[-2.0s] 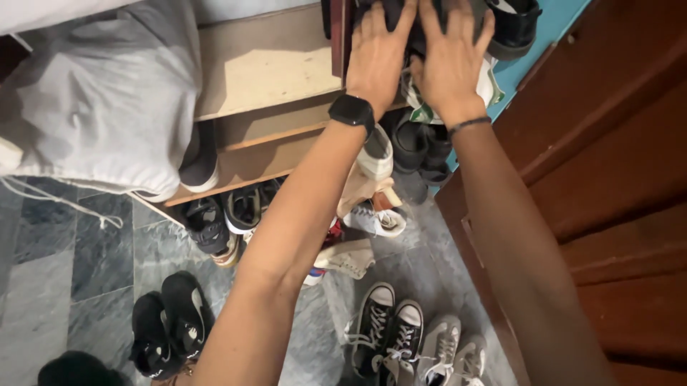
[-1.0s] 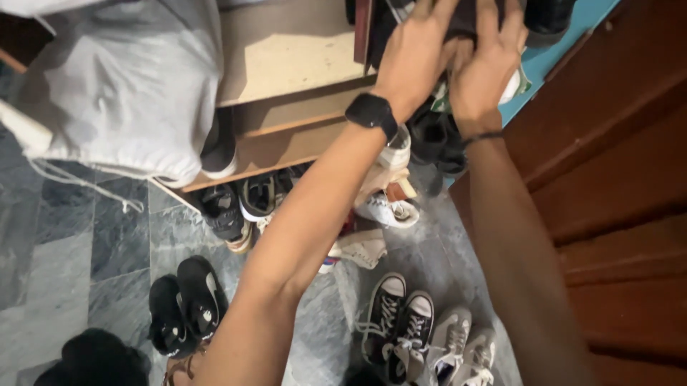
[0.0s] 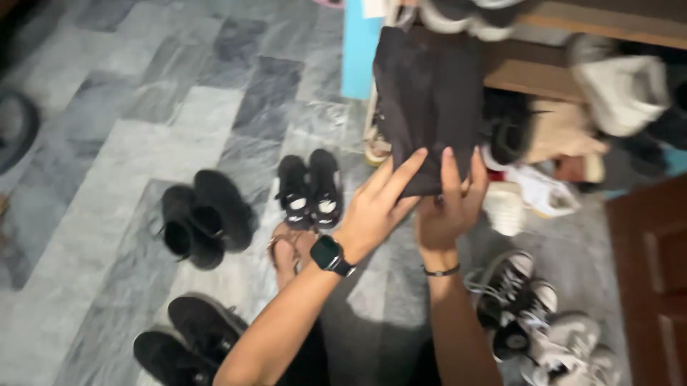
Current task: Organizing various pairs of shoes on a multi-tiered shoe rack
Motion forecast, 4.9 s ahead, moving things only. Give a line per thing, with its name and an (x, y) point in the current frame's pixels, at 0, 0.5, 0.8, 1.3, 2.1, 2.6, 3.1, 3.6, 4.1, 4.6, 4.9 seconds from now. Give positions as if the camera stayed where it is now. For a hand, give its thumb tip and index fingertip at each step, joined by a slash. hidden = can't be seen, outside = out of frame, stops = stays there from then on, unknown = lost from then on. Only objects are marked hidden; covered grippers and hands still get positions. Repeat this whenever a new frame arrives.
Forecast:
pair of dark fabric boots: (432, 105) (282, 123) (254, 129) (234, 150) (236, 144) (242, 156) stops
all-black lace-up sneaker: (384, 125) (384, 125) (384, 125) (384, 125) (384, 125) (384, 125) (389, 72) (393, 74) (392, 87) (385, 114) (358, 122)
all-black lace-up sneaker: (473, 118) (473, 118) (473, 118) (473, 118) (473, 118) (473, 118) (475, 95) (480, 94) (478, 108) (479, 134) (459, 147)
left hand: (417, 195)/(422, 149) (279, 182)/(265, 149) (251, 169)/(235, 142) (233, 170)/(218, 151) (254, 170)/(233, 159) (350, 131)/(337, 105) (399, 117)/(400, 79) (395, 109)/(401, 85) (387, 135)/(393, 106) (368, 174)/(380, 154) (349, 186)/(358, 165)
right hand: (438, 174)/(447, 149) (299, 171)/(289, 146) (265, 163)/(257, 141) (247, 170)/(237, 148) (263, 163)/(264, 148) (395, 139)/(398, 126) (465, 119)/(481, 96) (461, 121)/(477, 104) (458, 133)/(470, 118) (462, 171)/(468, 167) (450, 188)/(459, 183)

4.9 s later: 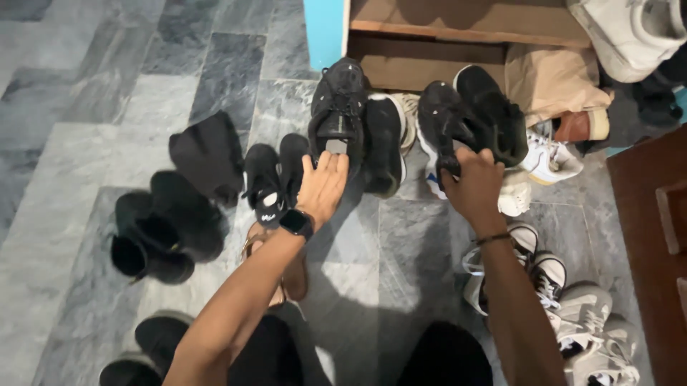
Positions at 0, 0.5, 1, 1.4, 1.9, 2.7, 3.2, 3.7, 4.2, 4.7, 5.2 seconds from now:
all-black lace-up sneaker: (338, 112) (253, 157) (41, 290) (40, 336) (80, 341) (70, 332) (20, 365) stops
all-black lace-up sneaker: (447, 129) (324, 140) (68, 245) (65, 289) (109, 306) (105, 298) (70, 310) stops
black sneaker with white sole and olive lining: (383, 145) (383, 145) (383, 145) (383, 145) (383, 145) (383, 145) (383, 145) (383, 145) (324, 153) (307, 147) (317, 124)
black sneaker with white sole and olive lining: (492, 114) (492, 114) (492, 114) (492, 114) (492, 114) (492, 114) (492, 114) (492, 114) (491, 118) (484, 115) (475, 123)
left hand: (334, 183)/(342, 160) (262, 249)/(259, 226) (72, 385)/(32, 382) outside outside outside/(36, 383) (199, 286)/(177, 259) (358, 197)/(362, 173) (371, 186)/(371, 175) (307, 181)/(326, 172) (338, 171)/(338, 167)
right hand: (443, 173)/(452, 167) (302, 223)/(317, 217) (36, 376)/(48, 364) outside outside/(72, 378) (83, 383)/(70, 364) (207, 292)/(190, 265) (418, 188)/(427, 161) (493, 160)/(504, 151) (492, 158)/(494, 152) (465, 162)/(476, 163)

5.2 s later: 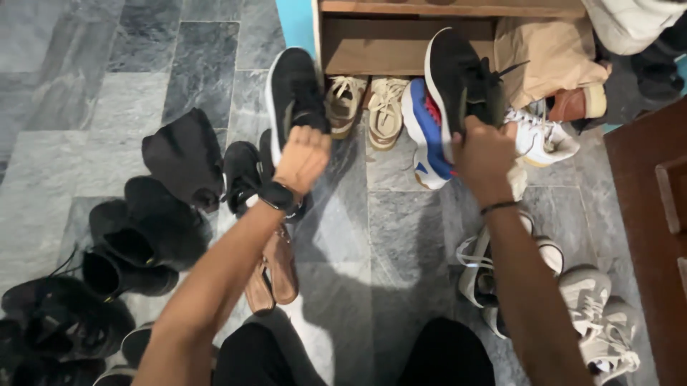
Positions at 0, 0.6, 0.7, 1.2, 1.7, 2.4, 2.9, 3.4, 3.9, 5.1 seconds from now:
black sneaker with white sole and olive lining: (296, 102) (343, 217) (341, 219) (342, 222) (302, 178) (205, 95) (214, 94) (204, 78) stops
black sneaker with white sole and olive lining: (464, 91) (384, 219) (382, 221) (382, 223) (349, 172) (249, 85) (256, 89) (243, 73) stops
left hand: (320, 152)/(319, 148) (356, 264)/(357, 259) (353, 272)/(354, 267) (352, 272)/(349, 266) (317, 241)/(312, 238) (212, 125)/(206, 120) (217, 114)/(211, 106) (206, 104)/(203, 93) (278, 100)/(276, 77) (445, 216)/(451, 195)
right hand: (454, 135)/(465, 135) (366, 258)/(373, 260) (364, 266)/(370, 267) (352, 255)/(373, 263) (315, 218)/(328, 222) (207, 104)/(226, 110) (214, 98)/(230, 103) (209, 81)/(225, 82) (277, 89)/(281, 67) (453, 206)/(458, 191)

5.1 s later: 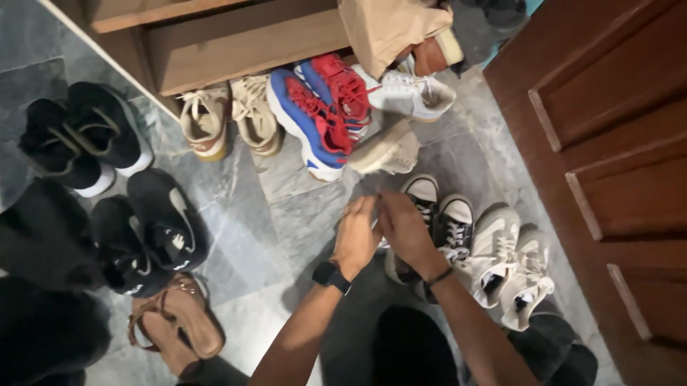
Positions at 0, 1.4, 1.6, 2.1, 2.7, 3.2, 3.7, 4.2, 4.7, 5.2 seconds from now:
cream sneaker: (384, 150) (384, 150) (384, 150) (407, 152) (309, 223) (307, 280) (301, 286) (293, 283) (315, 281) (262, 304)
cream sneaker: outside outside outside outside (445, 16) (339, 245) (323, 252) (328, 250) (347, 245) (315, 247)
left hand: (377, 221)/(376, 197) (408, 212)/(405, 185) (406, 180)/(394, 145) (397, 169)/(384, 147) (278, 165)/(276, 171) (286, 228)/(281, 231) (282, 237)/(261, 230) (310, 302)/(294, 274) (320, 306)/(289, 296) (269, 342)/(243, 328)
right hand: (380, 208)/(380, 191) (413, 196)/(410, 173) (429, 146)/(438, 111) outside (467, 66)/(469, 63) (362, 291)/(360, 292) (332, 316)/(337, 314) (313, 318)/(328, 294) (337, 298)/(350, 288) (304, 310)/(321, 300)

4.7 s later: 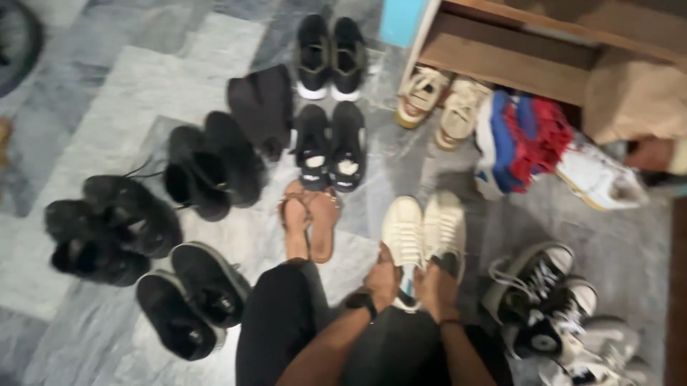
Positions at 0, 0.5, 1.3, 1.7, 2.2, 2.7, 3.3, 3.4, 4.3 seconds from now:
cream sneaker: (403, 247) (362, 235) outside outside outside outside outside outside hidden
cream sneaker: (444, 238) (424, 221) (17, 336) outside outside outside outside outside hidden
left hand: (398, 266)/(377, 242) (369, 254)/(354, 233) outside outside outside outside outside outside (295, 102)/(266, 58)
right hand: (414, 270)/(427, 272) (396, 255)/(410, 258) outside/(90, 370) outside outside outside outside outside (305, 109)/(311, 53)

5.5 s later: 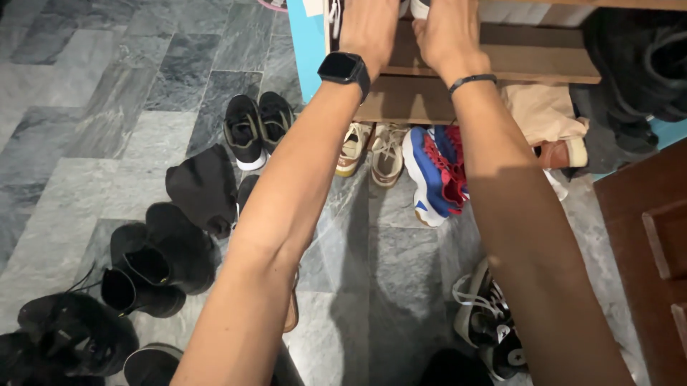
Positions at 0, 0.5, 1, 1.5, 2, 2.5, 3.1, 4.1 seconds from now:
dark gray slip-on shoe: hidden (372, 14) (334, 100) (228, 227) (303, 290) (338, 305) (336, 303) (328, 325)
dark gray slip-on shoe: (421, 9) (432, 21) (391, 124) (250, 280) (334, 316) (372, 322) (372, 315) (367, 333)
left hand: (387, 17)/(395, 1) (382, 72)/(396, 36) (351, 167)/(364, 142) (280, 287)/(286, 267) (318, 351)/(322, 335) (343, 369)/(348, 353) (341, 365)/(344, 353) (376, 38)/(343, 2)
right hand: (423, 25)/(431, 1) (419, 83)/(432, 33) (387, 173)/(395, 141) (301, 288)/(308, 270) (332, 354)/(338, 336) (355, 374)/(357, 358) (356, 369)/(358, 357) (434, 48)/(448, 54)

